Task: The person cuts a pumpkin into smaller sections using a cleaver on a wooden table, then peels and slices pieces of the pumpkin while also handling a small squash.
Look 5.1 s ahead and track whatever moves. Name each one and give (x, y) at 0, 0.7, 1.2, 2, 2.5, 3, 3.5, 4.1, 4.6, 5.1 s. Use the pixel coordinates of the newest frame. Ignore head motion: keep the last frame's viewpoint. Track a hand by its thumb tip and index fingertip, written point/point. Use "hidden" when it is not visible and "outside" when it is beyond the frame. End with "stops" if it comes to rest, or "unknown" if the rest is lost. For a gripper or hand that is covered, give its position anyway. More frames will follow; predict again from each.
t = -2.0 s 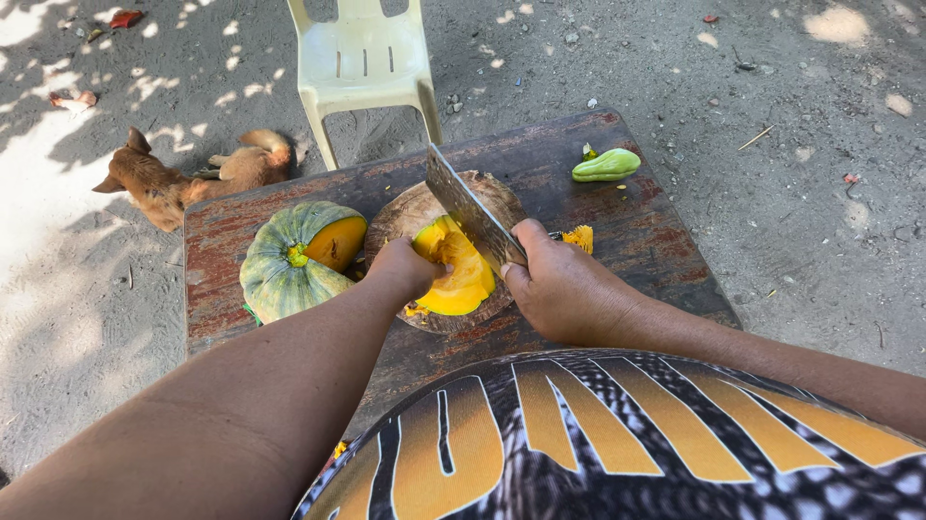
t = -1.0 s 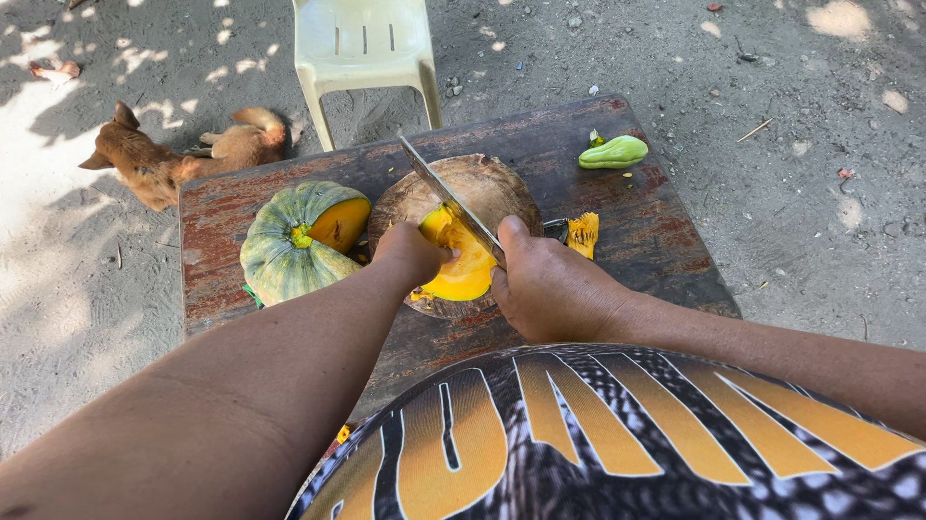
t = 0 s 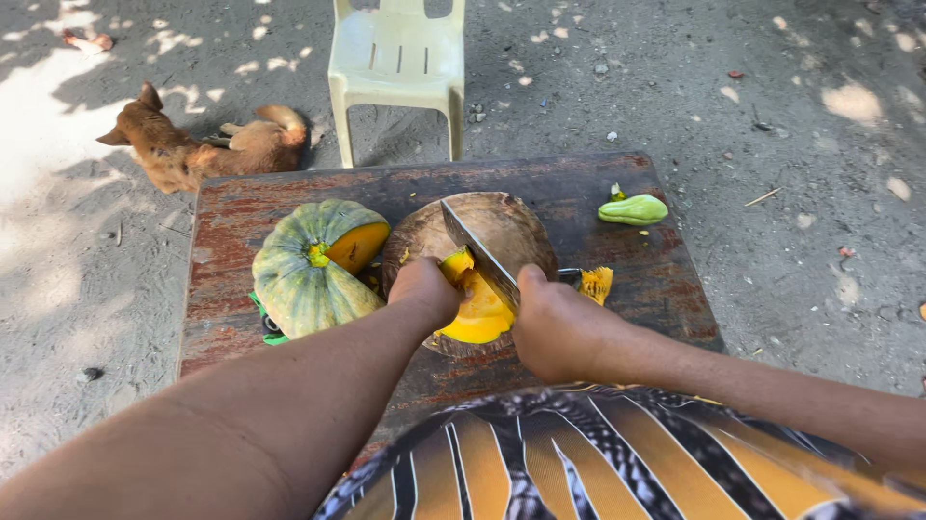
metal cleaver: (482, 260) (485, 268) (492, 277) (485, 271) (498, 290) (483, 313) (455, 308) (490, 280) (497, 300) (514, 253)
large pumpkin wedge: (475, 303) (467, 297) (462, 299) (464, 265) (464, 265) (464, 265) (464, 265) (424, 307) (446, 295) (477, 313)
curved pumpkin slice: hidden hidden hidden hidden hidden (482, 281) (482, 281) (508, 256) (519, 240) (519, 240)
left hand: (471, 296)/(445, 281) (468, 296)/(436, 284) (471, 300)/(439, 286) (439, 201)/(416, 173) (542, 214)/(498, 165) (506, 227)/(472, 198) (498, 192)/(473, 167) (458, 308)/(400, 307) (443, 305)/(401, 307) (470, 312)/(450, 309)
right hand: (529, 317)/(538, 295) (510, 343)/(528, 322) (523, 378)/(529, 378) (533, 361)/(541, 361) (510, 345)/(525, 357) (513, 342)/(521, 331) (499, 362)/(509, 335) (502, 344)/(519, 352) (512, 360)/(531, 374) (533, 322)/(543, 331)

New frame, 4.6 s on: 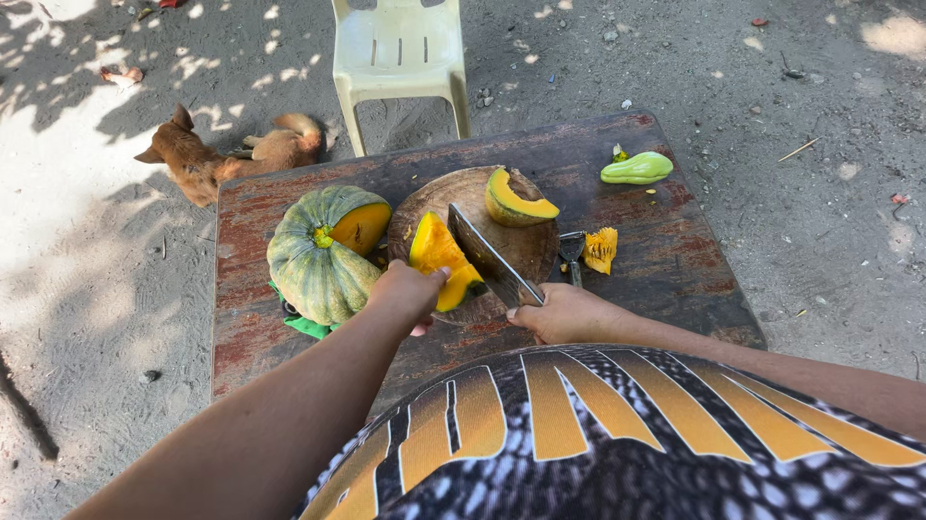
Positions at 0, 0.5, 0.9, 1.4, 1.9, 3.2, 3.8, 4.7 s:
metal cleaver: (492, 260) (490, 203) (479, 214) (471, 229) (481, 255) (480, 252) (466, 258) (537, 219)
large pumpkin wedge: (441, 260) (473, 274) (470, 276) (466, 276) (468, 280) (443, 278) (442, 272) (460, 261)
left hand: (442, 272)/(404, 280) (469, 275)/(451, 276) (465, 282)/(457, 284) (459, 281)/(440, 268) (467, 281)/(452, 287) (486, 184)/(453, 157) (444, 278)/(399, 268) (452, 259)/(402, 260)
right hand: (511, 317)/(533, 329) (514, 267)/(529, 277) (511, 285)/(530, 282) (515, 306)/(521, 302) (524, 341)/(528, 335) (491, 302)/(504, 303) (498, 330)/(513, 326) (537, 297)/(547, 302)

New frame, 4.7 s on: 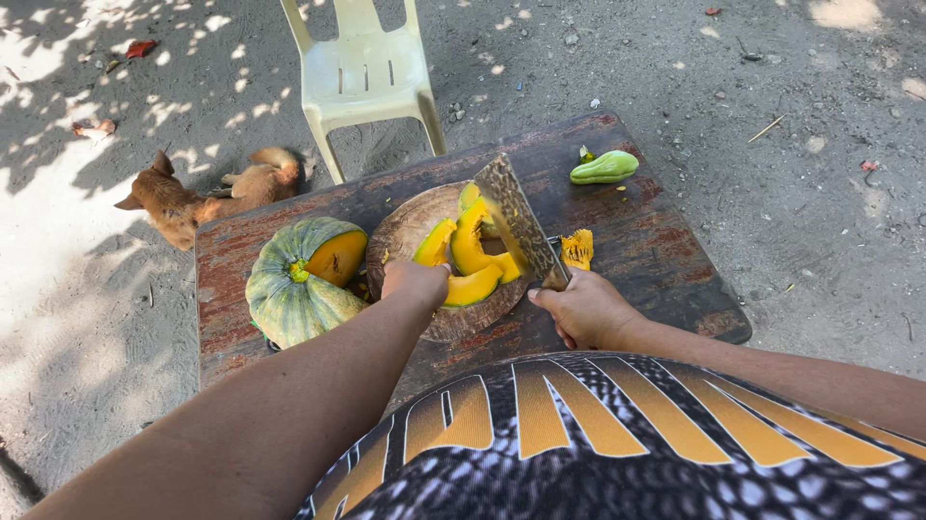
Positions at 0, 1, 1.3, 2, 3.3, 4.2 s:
metal cleaver: (518, 221) (626, 230) stops
large pumpkin wedge: (453, 270) (451, 280) (449, 282) (444, 266) (430, 262) (452, 278)
curved pumpkin slice: (482, 207) (482, 207) (482, 207) (506, 240) (516, 219) (496, 252)
curved pumpkin slice: (475, 248) (475, 248) (483, 258) (474, 262) (481, 252) (478, 267)
left hand: (444, 269)/(396, 275) (440, 277)/(413, 272) (449, 284)/(421, 280) (456, 267)/(448, 286) (463, 288)/(404, 267) (446, 243)/(453, 278)
right hand: (530, 298)/(541, 302) (570, 269)/(609, 232) (491, 274)/(505, 224) (494, 286)/(514, 263) (488, 309)/(504, 240) (480, 290)/(496, 229)

